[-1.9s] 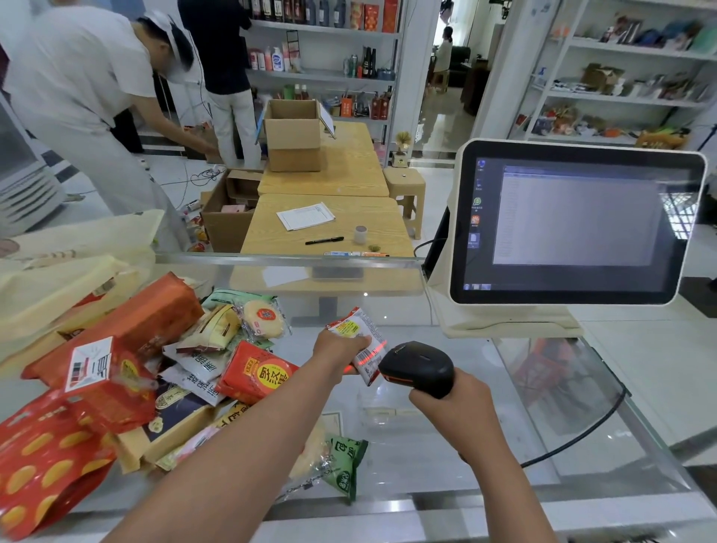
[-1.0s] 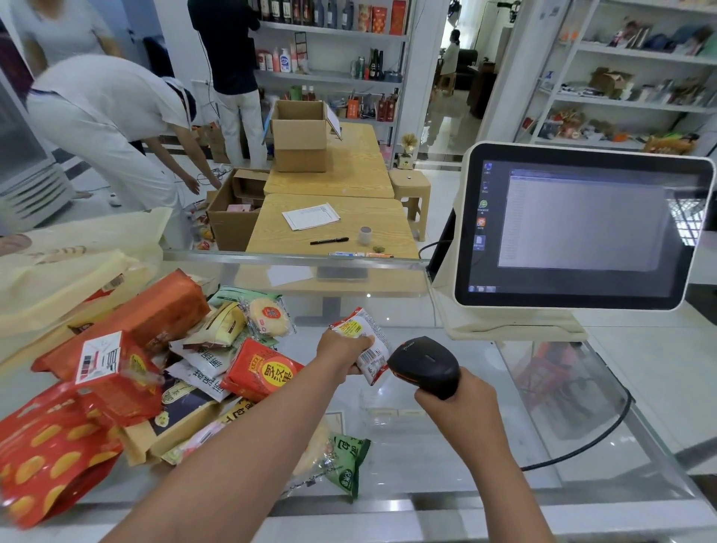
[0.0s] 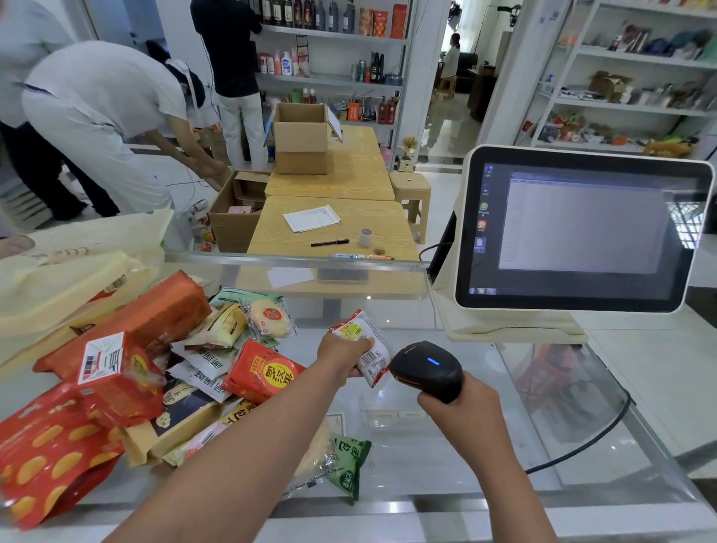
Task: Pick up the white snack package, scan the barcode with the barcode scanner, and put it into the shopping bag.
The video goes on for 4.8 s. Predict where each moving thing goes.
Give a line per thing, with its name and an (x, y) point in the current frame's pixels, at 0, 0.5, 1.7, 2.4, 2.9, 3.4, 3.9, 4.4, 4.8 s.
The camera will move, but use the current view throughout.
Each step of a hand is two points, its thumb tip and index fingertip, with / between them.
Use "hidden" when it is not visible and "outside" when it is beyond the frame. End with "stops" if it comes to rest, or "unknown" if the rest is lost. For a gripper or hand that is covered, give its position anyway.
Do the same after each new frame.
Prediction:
white snack package: (364, 344) (364, 344) (150, 234) outside outside (1, 230) (34, 216) (23, 224) (14, 230)
black barcode scanner: (428, 372) (422, 371) (405, 369) stops
pale yellow plastic shopping bag: (73, 282) (73, 282) (73, 282) (92, 287) (69, 286) (58, 277) (40, 273) (35, 271) (38, 281)
left hand: (372, 342)/(356, 335) (371, 342)/(357, 338) (27, 295)/outside outside outside outside outside outside outside
right hand: (425, 396)/(437, 398) (416, 402)/(425, 392) (151, 255)/(155, 250) outside outside/(0, 274) outside/(8, 239) (18, 224)/(49, 233) (7, 230)/(12, 239) (19, 234)/(17, 239)

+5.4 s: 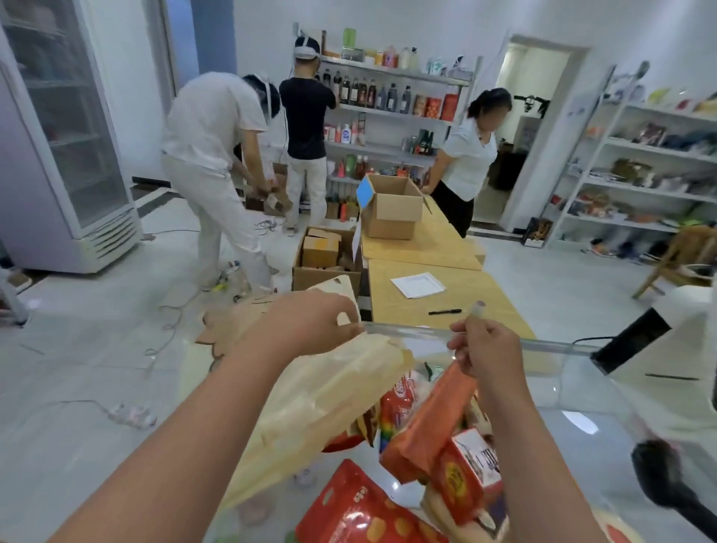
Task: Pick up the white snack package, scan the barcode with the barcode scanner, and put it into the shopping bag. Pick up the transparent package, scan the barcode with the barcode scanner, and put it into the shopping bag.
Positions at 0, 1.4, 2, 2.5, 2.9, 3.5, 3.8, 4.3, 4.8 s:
black barcode scanner: (663, 476) (663, 476) (663, 476) (663, 476) (663, 476) (663, 476) (663, 476) (681, 477) (716, 475)
pale yellow plastic shopping bag: (303, 386) outside stops
transparent round cracker package: hidden (547, 352) (561, 369) (625, 370) (675, 444) (627, 403) (623, 404) (610, 414) (602, 417)
left hand: (366, 322)/(358, 322) (519, 320)/(515, 333) (514, 334)/(512, 346) (576, 345)/(573, 358) (680, 405)/(648, 397) (638, 395)/(603, 384) (625, 399)/(608, 392) (623, 405)/(603, 401) (613, 405)/(591, 403)
right hand: (466, 325)/(450, 329) (569, 348)/(562, 340) (614, 366)/(591, 383) (673, 375)/(666, 403) (689, 396)/outside (677, 434)/(674, 445) (677, 436)/(684, 451) (685, 488)/(691, 467) outside

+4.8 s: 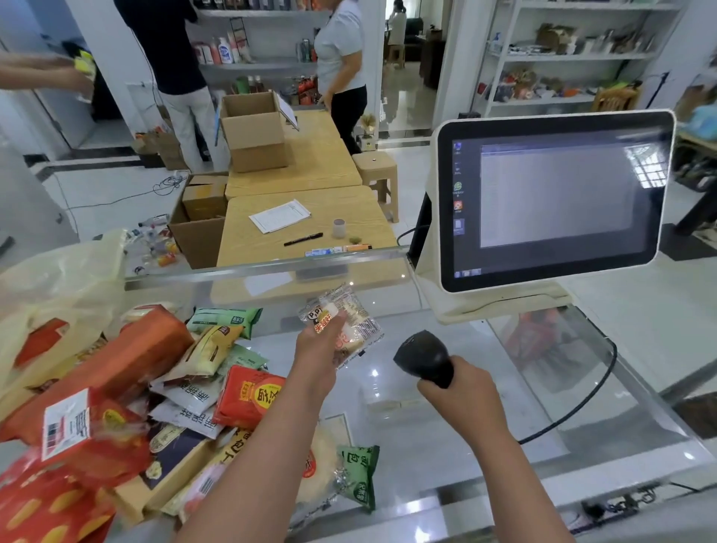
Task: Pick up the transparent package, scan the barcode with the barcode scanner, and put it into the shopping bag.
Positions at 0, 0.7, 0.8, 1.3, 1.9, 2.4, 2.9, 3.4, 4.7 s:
black barcode scanner: (426, 359) (437, 352) (437, 352) (437, 356) (440, 352) (409, 378) (417, 374) stops
pale yellow plastic shopping bag: (54, 311) (54, 311) (54, 311) (54, 311) (54, 311) (54, 311) (54, 311) (54, 311) outside
transparent round cracker package: (343, 325) (350, 326) (349, 326) (347, 326) (345, 327) (343, 335) (353, 324) (258, 295) outside
left hand: (346, 310)/(341, 311) (355, 314)/(351, 313) (355, 316)/(350, 314) (352, 312)/(343, 313) (351, 317)/(346, 318) (347, 327)/(337, 327) (297, 296)/(354, 316) (155, 283)/(173, 278) outside
right hand: (427, 382)/(439, 384) (433, 373)/(446, 379) (433, 373)/(446, 379) (436, 380)/(450, 386) (436, 377)/(449, 383) (404, 407)/(417, 380) (333, 350)/(355, 309) (253, 306)/(255, 287) outside

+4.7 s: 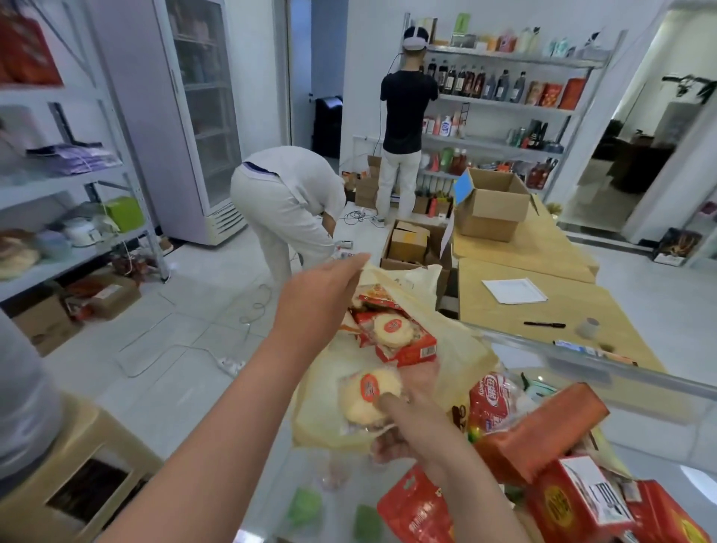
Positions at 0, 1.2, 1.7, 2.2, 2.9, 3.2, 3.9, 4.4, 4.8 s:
pale yellow plastic shopping bag: (387, 358) (385, 365) (365, 351) (356, 350) stops
transparent round cracker package: hidden hidden hidden hidden (479, 356) (499, 339) (585, 351) outside outside
left hand: (359, 269)/(365, 256) (377, 286)/(387, 274) (480, 360)/(467, 335) (534, 317)/(530, 315) (491, 341)/(490, 341) (490, 320)/(483, 307) (565, 305)/(575, 313) outside outside
right hand: (372, 398)/(373, 391) (381, 330)/(371, 320) (502, 342)/(489, 345) (543, 324)/(533, 322) (491, 358)/(514, 357) (530, 338)/(535, 353) (646, 354)/(643, 365) outside outside

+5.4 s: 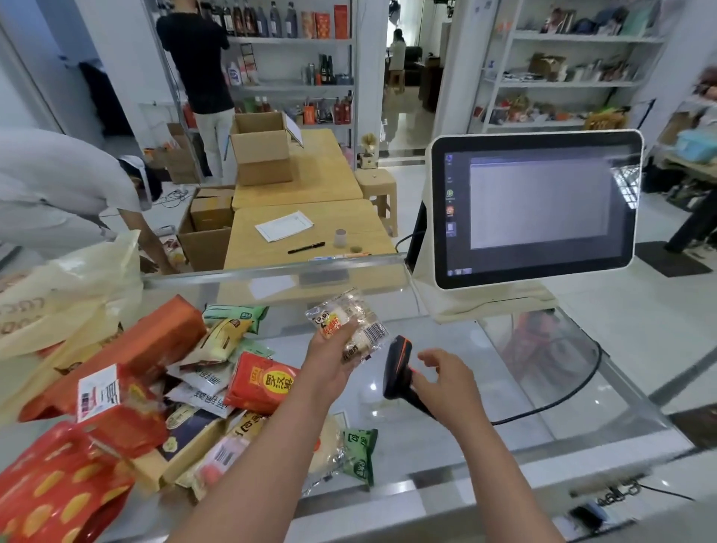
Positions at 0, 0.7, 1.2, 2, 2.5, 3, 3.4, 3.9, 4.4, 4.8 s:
black barcode scanner: (400, 371) (426, 354) (434, 345) (438, 345) (440, 348) (439, 349) (436, 348) (432, 347) (425, 351) (409, 380)
transparent round cracker package: (348, 325) (348, 329) (349, 324) (347, 323) (345, 327) (345, 324) (346, 326) (346, 327) (346, 328) (344, 338)
left hand: (360, 320)/(346, 315) (361, 323)/(345, 322) (360, 320)/(349, 314) (356, 317)/(345, 311) (355, 320)/(343, 314) (355, 319)/(343, 316) (356, 321)/(346, 316) (357, 321)/(345, 316) (358, 325)/(346, 320) (324, 317)/(344, 321)
right hand: (417, 370)/(420, 354) (430, 376)/(438, 382) (436, 367)/(446, 375) (440, 367)/(451, 377) (441, 371)/(452, 381) (442, 371)/(453, 382) (436, 369)/(445, 378) (435, 369)/(445, 380) (423, 375)/(429, 373) (406, 407)/(411, 383)

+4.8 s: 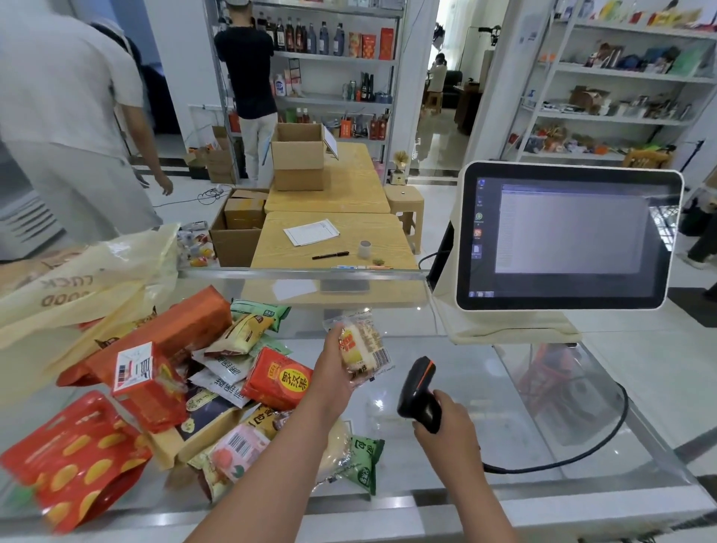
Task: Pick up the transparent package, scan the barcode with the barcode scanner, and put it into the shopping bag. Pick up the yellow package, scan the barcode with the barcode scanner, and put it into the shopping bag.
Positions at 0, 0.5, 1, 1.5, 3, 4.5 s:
pale yellow plastic shopping bag: (84, 297) (84, 297) (84, 297) outside outside outside
transparent round cracker package: (361, 346) (355, 327) (209, 276) (27, 307) hidden hidden
yellow snack package: (241, 335) (241, 335) (241, 335) (241, 335) hidden (242, 318)
left hand: (344, 323)/(362, 329) (312, 305)/(360, 316) (107, 309)/(103, 285) outside outside (220, 276)/(224, 273)
right hand: (415, 422)/(422, 399) (330, 338)/(349, 307) (199, 280)/(206, 261) (19, 306)/(22, 295) (42, 242)/(30, 238) (216, 322)/(248, 316)

